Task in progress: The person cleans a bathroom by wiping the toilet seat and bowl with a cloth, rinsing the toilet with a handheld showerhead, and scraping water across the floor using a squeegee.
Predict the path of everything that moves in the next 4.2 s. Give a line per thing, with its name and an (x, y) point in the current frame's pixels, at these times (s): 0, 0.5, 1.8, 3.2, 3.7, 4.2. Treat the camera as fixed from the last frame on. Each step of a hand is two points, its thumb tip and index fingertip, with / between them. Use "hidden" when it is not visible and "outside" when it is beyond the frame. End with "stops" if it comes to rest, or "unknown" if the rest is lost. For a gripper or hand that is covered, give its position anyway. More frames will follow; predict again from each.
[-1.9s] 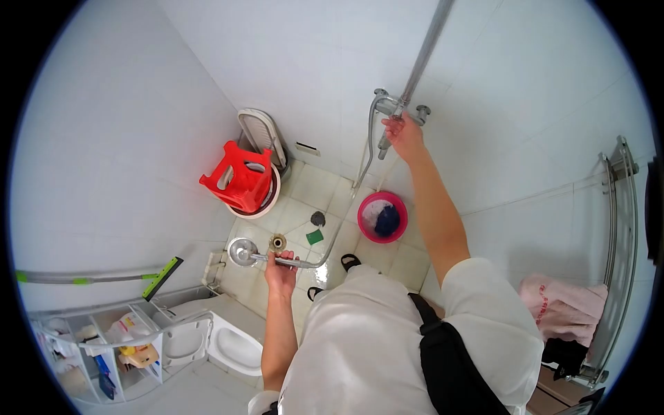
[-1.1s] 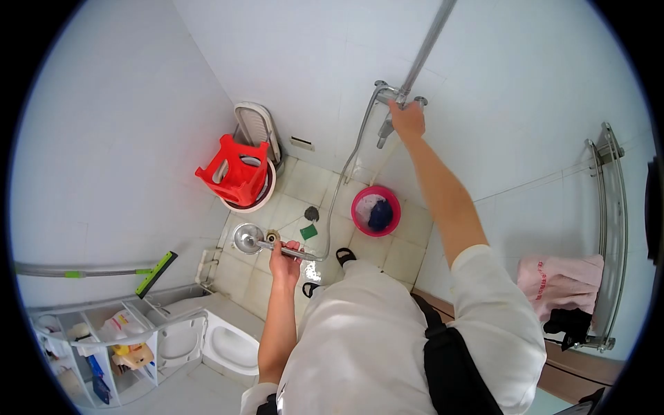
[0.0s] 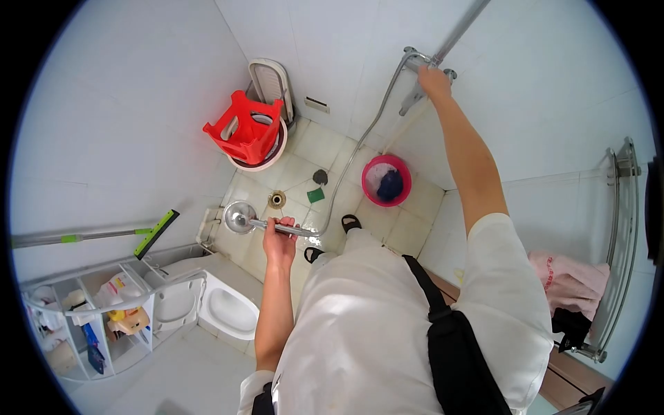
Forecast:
chrome handheld showerhead: (255, 222) (264, 204) hidden hidden hidden hidden
left hand: (270, 220)/(278, 222) (283, 202)/(290, 205) (302, 198)/(307, 194) (187, 326)/(170, 307) outside (79, 292)/(71, 288)
right hand: (424, 67)/(428, 76) (417, 83)/(431, 84) unknown

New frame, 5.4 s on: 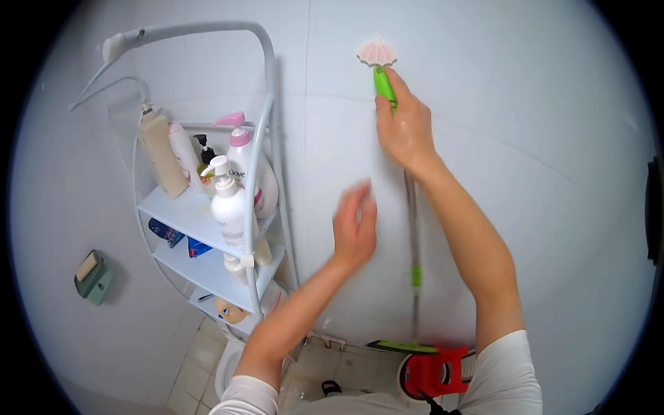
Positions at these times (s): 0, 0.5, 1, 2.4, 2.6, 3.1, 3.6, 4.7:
green long-handled floor squeegee: (416, 259) (438, 15) outside outside outside (174, 371) (177, 351) (187, 353)
left hand: (370, 202)/(367, 186) (386, 128)/(373, 95) (322, 390)/(327, 392) outside (185, 413)/outside (182, 380)/(184, 382) (182, 362)/(183, 365) (192, 360)/(192, 364)
right hand: (384, 99)/(390, 74) (419, 19)/(436, 28) unknown

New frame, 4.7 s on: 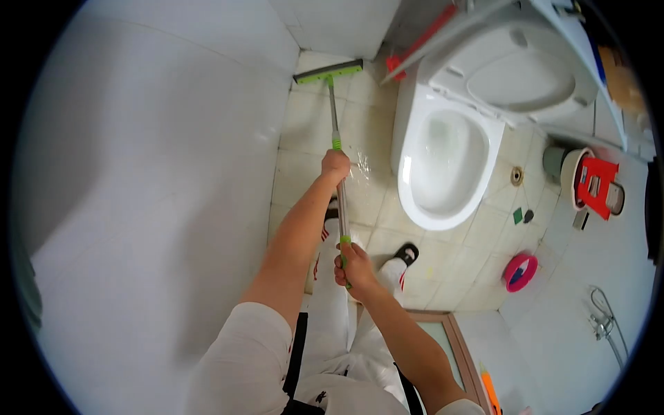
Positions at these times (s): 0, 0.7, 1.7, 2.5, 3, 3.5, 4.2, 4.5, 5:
green long-handled floor squeegee: (337, 145) (391, 206) (378, 277) (348, 281) (404, 282) (478, 308) (451, 306) (396, 317) (380, 320)
left hand: (345, 157)/(344, 165) (389, 205)/(386, 207) (387, 283)/(382, 282) (356, 278)/(362, 281) (407, 272)/(409, 274) (480, 299)/(480, 301) (460, 300)/(454, 301) (411, 309)/(404, 307) (394, 315)/(387, 314)
right hand: (345, 244)/(339, 249) (402, 301)/(394, 310) (394, 360)/(389, 366) (408, 352)/(405, 354) (453, 337)/(452, 338) (505, 365)/(503, 364) (481, 368)/(479, 365) (447, 371)/(444, 370) (428, 364)/(425, 366)

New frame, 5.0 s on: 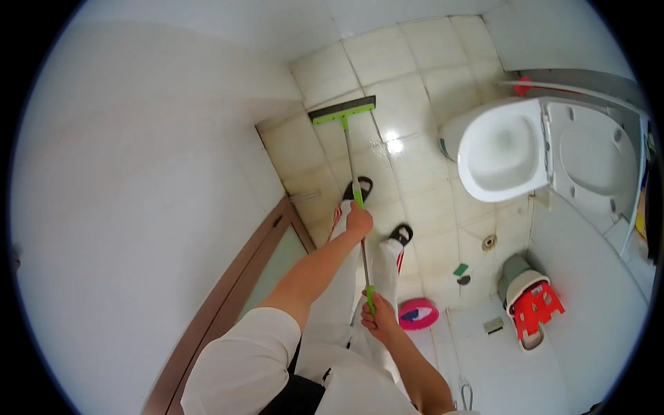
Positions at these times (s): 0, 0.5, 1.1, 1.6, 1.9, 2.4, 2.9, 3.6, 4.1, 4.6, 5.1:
green long-handled floor squeegee: (358, 195) (371, 227) (307, 198) (303, 234) (304, 224) (304, 204) (350, 258) (354, 283) (338, 268) (328, 294) (370, 313)
left hand: (364, 211)/(354, 205) (376, 232)/(368, 228) (320, 191)/(322, 191) (329, 228)/(325, 221) (326, 221)/(329, 219) (331, 189)/(333, 186) (375, 237)/(375, 235) (362, 268)/(363, 264) (342, 252)/(341, 248) (329, 284)/(329, 278) (368, 292)/(371, 285)
right hand: (374, 291)/(364, 293) (407, 301)/(401, 305) (352, 258)/(346, 265) (357, 300)/(352, 312) (349, 283)/(354, 295) (368, 237)/(380, 254) (401, 299)/(415, 313) (399, 303)/(408, 299) (374, 281)/(386, 275) (349, 307)/(363, 303) (368, 327)/(374, 334)

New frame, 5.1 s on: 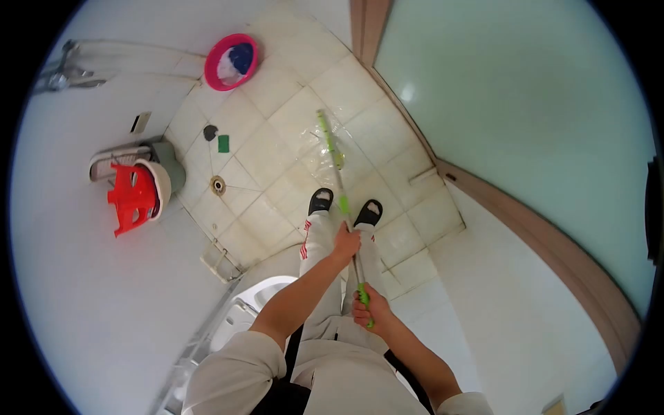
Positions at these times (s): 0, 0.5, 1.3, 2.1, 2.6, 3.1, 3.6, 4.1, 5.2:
green long-handled floor squeegee: (344, 206) (353, 154) (284, 87) (268, 49) (256, 26) (274, 55) (258, 73) (229, 148) (227, 217)
left hand: (358, 230)/(355, 225) (348, 231)/(357, 226) (261, 141)/(266, 143) (244, 83)/(247, 84) (253, 55)/(265, 53) (295, 70)/(303, 73) (248, 102)/(253, 104) (231, 190)/(239, 192) (226, 264)/(235, 258)
right hand: (364, 284)/(360, 299) (360, 163)/(359, 170) (305, 99)/(303, 106) (283, 67)/(287, 74) (268, 37)/(275, 44) (287, 66)/(294, 61) (281, 88)/(290, 83) (247, 158)/(254, 158) (282, 153)/(282, 149)

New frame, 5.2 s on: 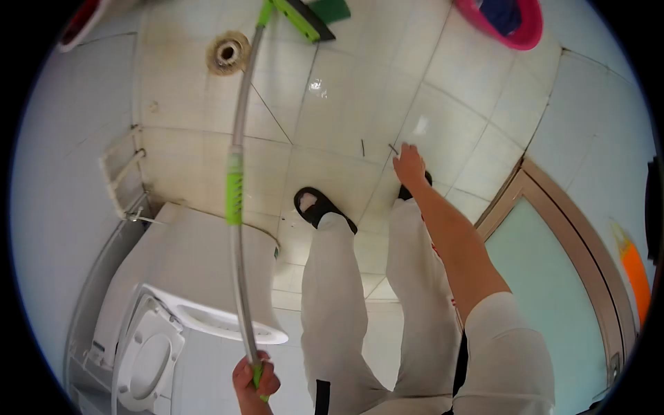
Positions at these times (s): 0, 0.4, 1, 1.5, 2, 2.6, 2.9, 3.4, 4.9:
green long-handled floor squeegee: (234, 192) (232, 184) (232, 165) (242, 162) (245, 310) outside outside (297, 410) (362, 367)
small dark stick of debris: (393, 149) (388, 146) (380, 141) hidden hidden hidden hidden hidden hidden
small dark stick of debris: (362, 147) (362, 147) (362, 147) (356, 146) (462, 202) hidden hidden hidden hidden
left hand: (242, 367)/(265, 357) (245, 356)/(269, 346) (253, 359)/(275, 345) (262, 362)/(282, 342) outside/(341, 412) outside outside outside (376, 333)/(384, 337)
right hand: (399, 157)/(403, 151) (362, 151)/(365, 145) (387, 143)/(388, 141) (363, 145)/(363, 144) (468, 236)/(464, 213) outside outside outside (414, 410)/(408, 394)

